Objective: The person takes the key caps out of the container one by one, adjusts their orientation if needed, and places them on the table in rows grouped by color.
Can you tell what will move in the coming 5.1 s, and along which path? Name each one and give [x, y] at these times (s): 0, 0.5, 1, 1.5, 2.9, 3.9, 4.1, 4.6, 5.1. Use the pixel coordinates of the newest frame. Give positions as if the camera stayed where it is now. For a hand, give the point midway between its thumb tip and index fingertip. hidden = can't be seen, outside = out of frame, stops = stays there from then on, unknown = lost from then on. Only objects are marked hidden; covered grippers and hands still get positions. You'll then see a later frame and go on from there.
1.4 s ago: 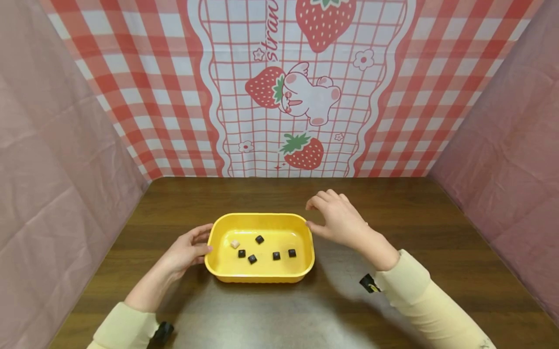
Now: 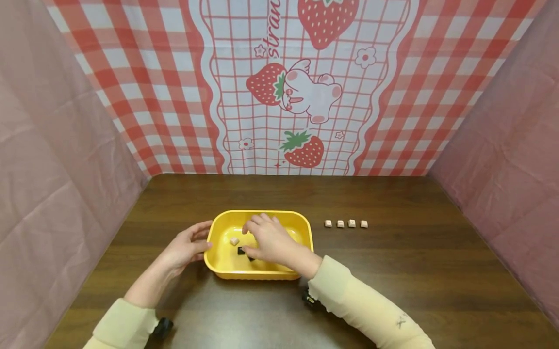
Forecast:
pale pink key cap: [234, 240] [234, 240] [234, 240] [235, 254] [246, 252] [285, 228] [295, 224] [320, 216] [347, 212]
right hand: [249, 240] [242, 242] [240, 248] [241, 254] [253, 252] [291, 228] [301, 225] [326, 217] [352, 213]

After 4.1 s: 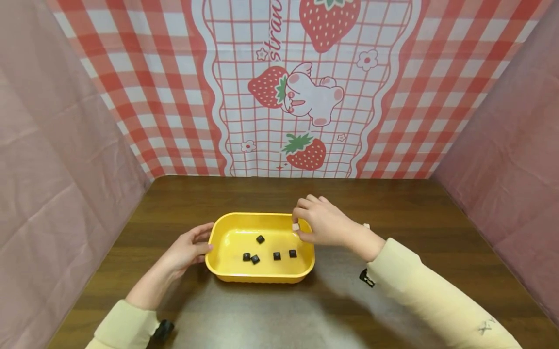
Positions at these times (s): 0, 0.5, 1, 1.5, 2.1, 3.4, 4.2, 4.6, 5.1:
pale pink key cap: [296, 227] [322, 219] [349, 215] [367, 215] [377, 220] [377, 226] hidden hidden [378, 226]
right hand: [302, 228] [327, 220] [354, 216] [372, 217] [382, 221] [382, 225] [360, 214] [339, 214] [316, 221]

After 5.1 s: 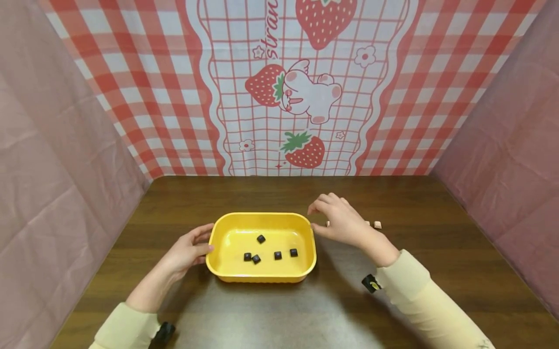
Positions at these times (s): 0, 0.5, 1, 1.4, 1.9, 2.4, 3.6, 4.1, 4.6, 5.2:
black key cap: [293, 253] [293, 253] [293, 253] [293, 252] [292, 252] [293, 242] [334, 234] stops
right hand: [315, 220] [302, 235] [298, 246] [299, 250] [298, 250] [299, 243] [339, 236] [338, 238] [337, 236] [334, 234]

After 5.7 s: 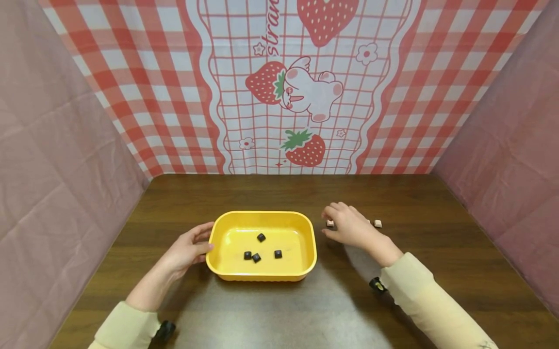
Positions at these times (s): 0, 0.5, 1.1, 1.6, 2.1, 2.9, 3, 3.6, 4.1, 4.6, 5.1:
black key cap: [278, 254] [278, 254] [278, 254] [278, 254] [278, 254] [277, 252] [277, 252] [289, 241] [309, 231] [332, 224] [345, 228]
right hand: [328, 225] [307, 223] [285, 237] [285, 249] [287, 254] [285, 252] [285, 252] [295, 242] [314, 232] [338, 226] [351, 230]

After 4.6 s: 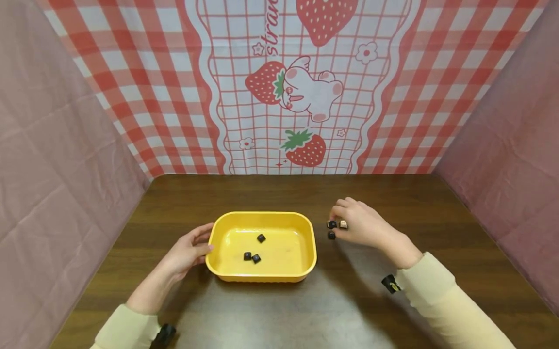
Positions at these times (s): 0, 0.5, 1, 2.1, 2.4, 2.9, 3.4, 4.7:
black key cap: [332, 224] [345, 228] [345, 234] [343, 234] hidden hidden hidden [344, 234]
right hand: [338, 226] [351, 230] [351, 235] [349, 232] [344, 229] [328, 228] [304, 233] [268, 250]

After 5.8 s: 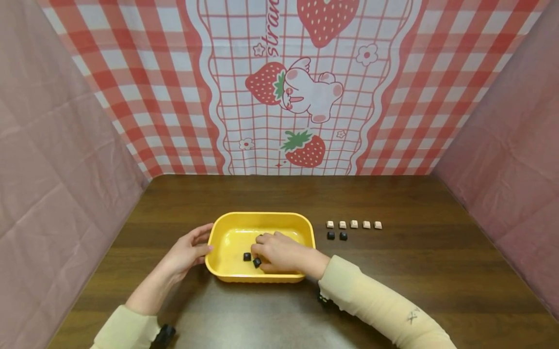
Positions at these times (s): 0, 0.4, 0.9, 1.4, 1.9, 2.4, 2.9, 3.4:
black key cap: [257, 262] [260, 259] [269, 255] [282, 247] [299, 237] [322, 230] [340, 228] [349, 229]
right hand: [264, 261] [268, 258] [276, 255] [288, 247] [306, 238] [329, 230] [347, 228] [355, 230]

